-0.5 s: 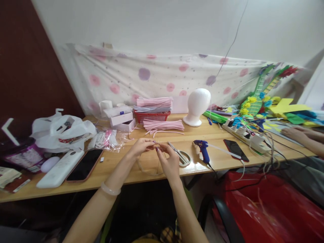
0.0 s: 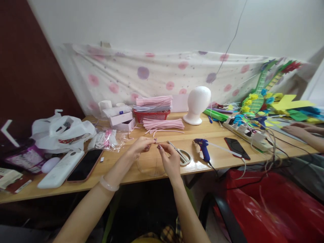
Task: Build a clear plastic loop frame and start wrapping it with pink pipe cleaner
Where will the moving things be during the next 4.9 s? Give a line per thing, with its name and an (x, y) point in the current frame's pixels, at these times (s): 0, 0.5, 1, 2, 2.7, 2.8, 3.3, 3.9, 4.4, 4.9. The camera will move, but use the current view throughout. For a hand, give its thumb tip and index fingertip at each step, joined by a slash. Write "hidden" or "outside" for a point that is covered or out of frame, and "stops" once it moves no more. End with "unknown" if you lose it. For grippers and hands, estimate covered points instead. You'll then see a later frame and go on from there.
clear plastic loop frame: (150, 161) (150, 160) (153, 146) (150, 128) (151, 152) (152, 153) (153, 155) (154, 159) stops
left hand: (159, 141)/(153, 146) (161, 142)/(151, 146) (151, 130)/(147, 136) (140, 119)/(142, 121) (158, 137)/(153, 141) (157, 138)/(152, 141) (160, 139)/(154, 146) (162, 142)/(158, 147) (158, 140)/(154, 146) (154, 138)/(150, 142)
right hand: (159, 147)/(157, 145) (161, 146)/(159, 146) (175, 144)/(176, 144) (168, 142)/(168, 139) (164, 143)/(160, 142) (163, 144)/(159, 143) (160, 147)/(159, 145) (163, 146)/(163, 143) (171, 146)/(171, 144) (178, 144)/(184, 146)

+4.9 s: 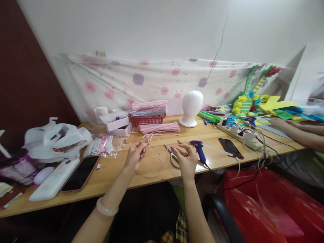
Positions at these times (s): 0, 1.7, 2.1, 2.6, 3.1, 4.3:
clear plastic loop frame: (150, 164) (151, 163) (144, 160) (144, 156) stops
left hand: (150, 141)/(147, 146) (151, 141)/(147, 147) (145, 139)/(141, 146) (155, 143)/(154, 140) (172, 147)/(176, 163) (131, 141)/(131, 136)
right hand: (174, 147)/(180, 148) (200, 157)/(187, 157) (185, 141)/(179, 141) (189, 141)/(188, 147) (181, 148)/(179, 155) (157, 140)/(154, 138)

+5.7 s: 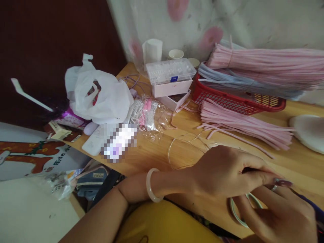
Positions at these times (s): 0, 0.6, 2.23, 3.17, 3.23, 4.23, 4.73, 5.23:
clear plastic loop frame: (189, 153) (189, 153) (189, 153) (190, 161) (190, 161) (190, 163) stops
left hand: (276, 179)/(278, 181) (278, 172)/(279, 172) (172, 98)/(179, 93) (199, 163)/(202, 150) (201, 165)/(201, 151) (203, 163)/(200, 155) (204, 166)/(199, 158) (206, 166)/(202, 161)

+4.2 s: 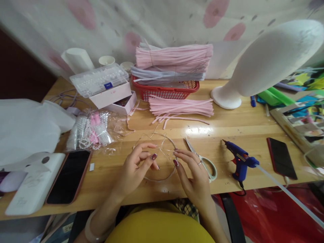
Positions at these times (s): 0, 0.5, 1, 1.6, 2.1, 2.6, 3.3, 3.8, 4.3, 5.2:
clear plastic loop frame: (157, 157) (157, 157) (157, 158) (157, 158) (158, 158) (158, 158) (158, 148) (145, 147) (158, 142) (165, 147)
left hand: (155, 154)/(154, 148) (157, 157)/(154, 151) (158, 156)/(156, 153) (158, 157)/(155, 153) (159, 158)/(154, 153) (159, 157)/(152, 152) (158, 159)/(145, 151) (147, 152)/(131, 141) (171, 154)/(153, 143) (183, 162)/(176, 156)
right hand: (179, 162)/(174, 155) (178, 163)/(173, 156) (181, 164)/(175, 159) (191, 167)/(187, 161) (186, 167)/(181, 162) (184, 166)/(178, 162) (191, 167)/(186, 164) (196, 168)/(192, 164) (194, 158)/(191, 150) (189, 153)/(182, 167)

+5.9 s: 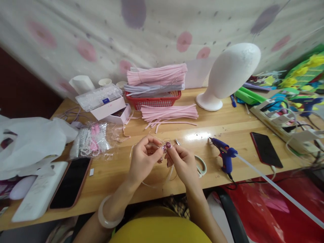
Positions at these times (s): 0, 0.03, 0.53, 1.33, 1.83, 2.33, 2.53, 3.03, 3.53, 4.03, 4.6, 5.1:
clear plastic loop frame: (153, 164) (153, 164) (152, 164) (150, 162) (149, 165) (149, 163) (149, 163) (149, 164) (149, 165) (148, 165) (161, 140) (176, 125)
left hand: (165, 147)/(158, 146) (165, 147)/(158, 146) (157, 147)/(151, 144) (154, 153)/(150, 153) (153, 155)/(149, 154) (154, 157)/(148, 153) (154, 158)/(148, 154) (151, 154)/(149, 153) (151, 153)/(150, 149) (147, 151)/(150, 145) (115, 157)/(115, 150) (120, 163)/(120, 158)
right hand: (167, 144)/(168, 161) (167, 144)/(168, 161) (159, 147)/(161, 160) (153, 147)/(159, 163) (155, 150)/(159, 165) (154, 156)/(155, 163) (154, 152)/(155, 164) (151, 153)/(156, 165) (152, 153)/(156, 165) (151, 151)/(157, 163) (167, 131)/(170, 143) (188, 113)/(187, 125)

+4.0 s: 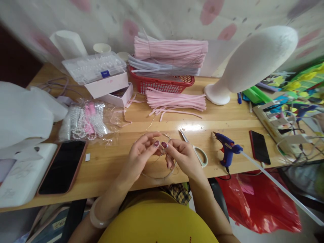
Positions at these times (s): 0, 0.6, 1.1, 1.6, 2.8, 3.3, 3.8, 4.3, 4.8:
clear plastic loop frame: (156, 156) (174, 131) (194, 116) (192, 140) (160, 154) (155, 155) stops
left hand: (159, 142)/(160, 135) (120, 145)/(117, 137) (128, 153)/(124, 146) unknown
right hand: (164, 143)/(166, 156) (185, 123)/(184, 135) (217, 104)/(207, 117) (222, 109)/(213, 122) (163, 143)/(168, 153) (161, 144)/(165, 155) (164, 141)/(164, 154) (181, 158)/(181, 153) (200, 156)/(200, 156)

